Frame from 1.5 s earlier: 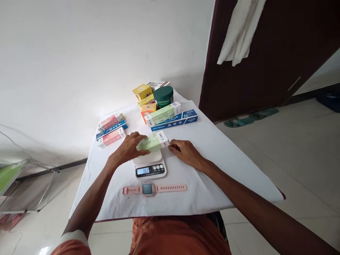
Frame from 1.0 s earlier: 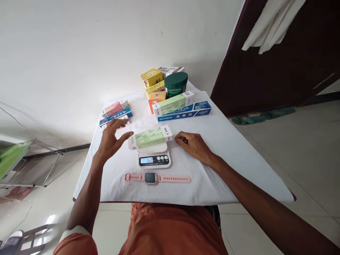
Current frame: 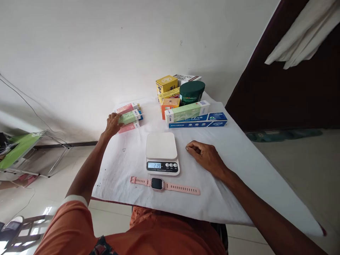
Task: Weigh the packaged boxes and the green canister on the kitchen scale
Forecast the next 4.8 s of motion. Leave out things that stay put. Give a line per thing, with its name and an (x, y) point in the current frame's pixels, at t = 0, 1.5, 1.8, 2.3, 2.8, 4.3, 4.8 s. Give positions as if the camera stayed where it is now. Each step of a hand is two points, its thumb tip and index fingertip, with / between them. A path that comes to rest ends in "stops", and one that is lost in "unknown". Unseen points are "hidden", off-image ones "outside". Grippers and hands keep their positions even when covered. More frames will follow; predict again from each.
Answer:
small orange package: (170, 105) (170, 105) (170, 105) (170, 105) (170, 105) (176, 100) (160, 101)
left hand: (123, 124)/(123, 116) (181, 115)/(177, 106) (173, 99)/(167, 93) (175, 98)/(170, 91) (184, 94)/(169, 93) (184, 104)/(171, 93) (168, 101)/(152, 90)

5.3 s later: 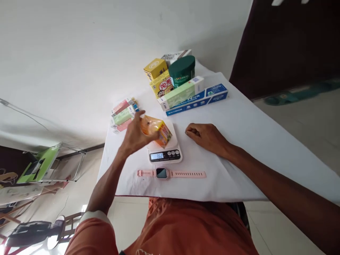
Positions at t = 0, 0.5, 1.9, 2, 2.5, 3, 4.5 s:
light green toothpaste box: (182, 94) (182, 94) (182, 94) (182, 94) (183, 93) (152, 132) (119, 107)
small orange package: (156, 131) (154, 132) (112, 128) (112, 131) stops
left hand: (158, 134)/(147, 114) (167, 142)/(144, 113) (123, 125)/(100, 121) (134, 116)/(115, 106) (178, 100)/(176, 93) (150, 137)/(148, 131) (115, 113)/(117, 107)

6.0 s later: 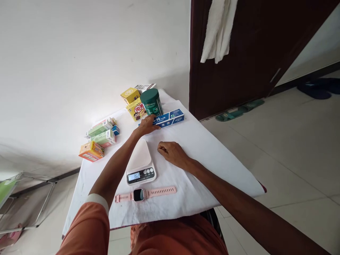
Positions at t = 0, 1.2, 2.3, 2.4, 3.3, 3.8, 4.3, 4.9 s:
long blue toothpaste box: (165, 120) (128, 156) (98, 131) stops
dark green canister: (151, 103) (151, 103) (151, 103) (151, 103) (153, 104) (146, 101) (123, 145) (119, 147)
left hand: (159, 127)/(157, 119) (110, 152)/(106, 140) (97, 137)/(98, 129) (98, 138)/(99, 131) (159, 102)/(146, 91) (149, 102)/(135, 86) (131, 145)/(115, 126) (91, 140)/(76, 124)

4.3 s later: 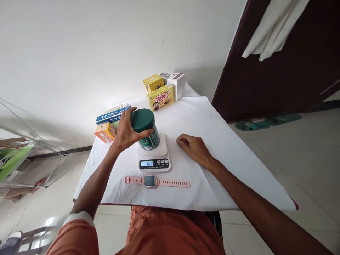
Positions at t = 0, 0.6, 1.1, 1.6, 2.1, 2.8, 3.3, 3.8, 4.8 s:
dark green canister: (146, 129) (143, 129) (133, 125) (119, 125) (119, 127) (115, 126) stops
yellow puff snack box: (161, 98) (161, 98) (161, 98) (161, 98) (161, 98) (154, 101) (155, 103) (145, 111) (139, 140)
left hand: (152, 131)/(139, 108) (118, 116)/(103, 98) (139, 122)/(119, 102) (125, 122)/(109, 110) (124, 121)/(108, 115) (133, 147)/(129, 136) (132, 146)/(128, 137) (127, 145)/(124, 137) (120, 143)/(123, 144)
right hand: (178, 141)/(178, 145) (177, 142)/(178, 145) (177, 142)/(178, 146) (177, 142)/(178, 146) (174, 144)/(177, 149) (163, 103)/(160, 92) (160, 104)/(158, 96) (150, 113)/(151, 103) (140, 137)/(140, 119)

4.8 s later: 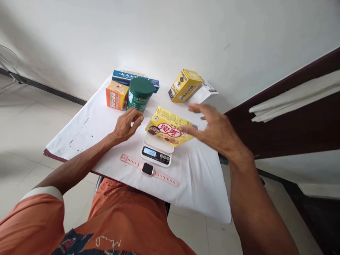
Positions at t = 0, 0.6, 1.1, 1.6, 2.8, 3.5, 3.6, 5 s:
yellow puff snack box: (170, 128) (114, 110) (111, 104) (116, 101) stops
yellow COME ON box: (185, 86) (185, 86) (185, 86) (183, 87) (176, 121) (165, 94) stops
left hand: (143, 119)/(143, 120) (168, 194)/(156, 181) (167, 184)/(156, 176) (164, 164)/(152, 163) (151, 132)/(142, 140) (150, 131)/(141, 139) (150, 132)/(141, 140) (151, 129)/(144, 136)
right hand: (178, 127)/(184, 107) (118, 116)/(117, 101) (111, 110)/(109, 97) (180, 82)/(199, 73) (177, 128)/(191, 96) (242, 115)/(225, 114) (234, 120)/(225, 115) (178, 93)/(188, 82)

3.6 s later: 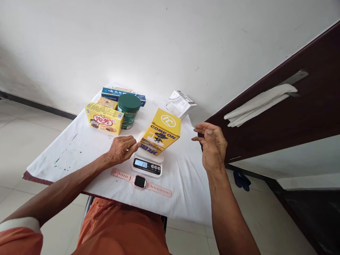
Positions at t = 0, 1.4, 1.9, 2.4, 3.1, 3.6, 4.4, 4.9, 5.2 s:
white Super Meal box: (180, 105) (180, 105) hidden hidden (167, 137) (164, 137) (168, 139) (99, 134) (102, 130)
left hand: (139, 144)/(131, 152) (139, 141)/(134, 148) (139, 141)/(135, 147) (138, 139)/(133, 146) (133, 135)/(129, 144) (134, 134)/(130, 143) (156, 140)/(150, 121) (89, 140)/(81, 123) (97, 138)/(90, 121)
right hand: (207, 129)/(201, 125) (162, 107)/(169, 97) unknown

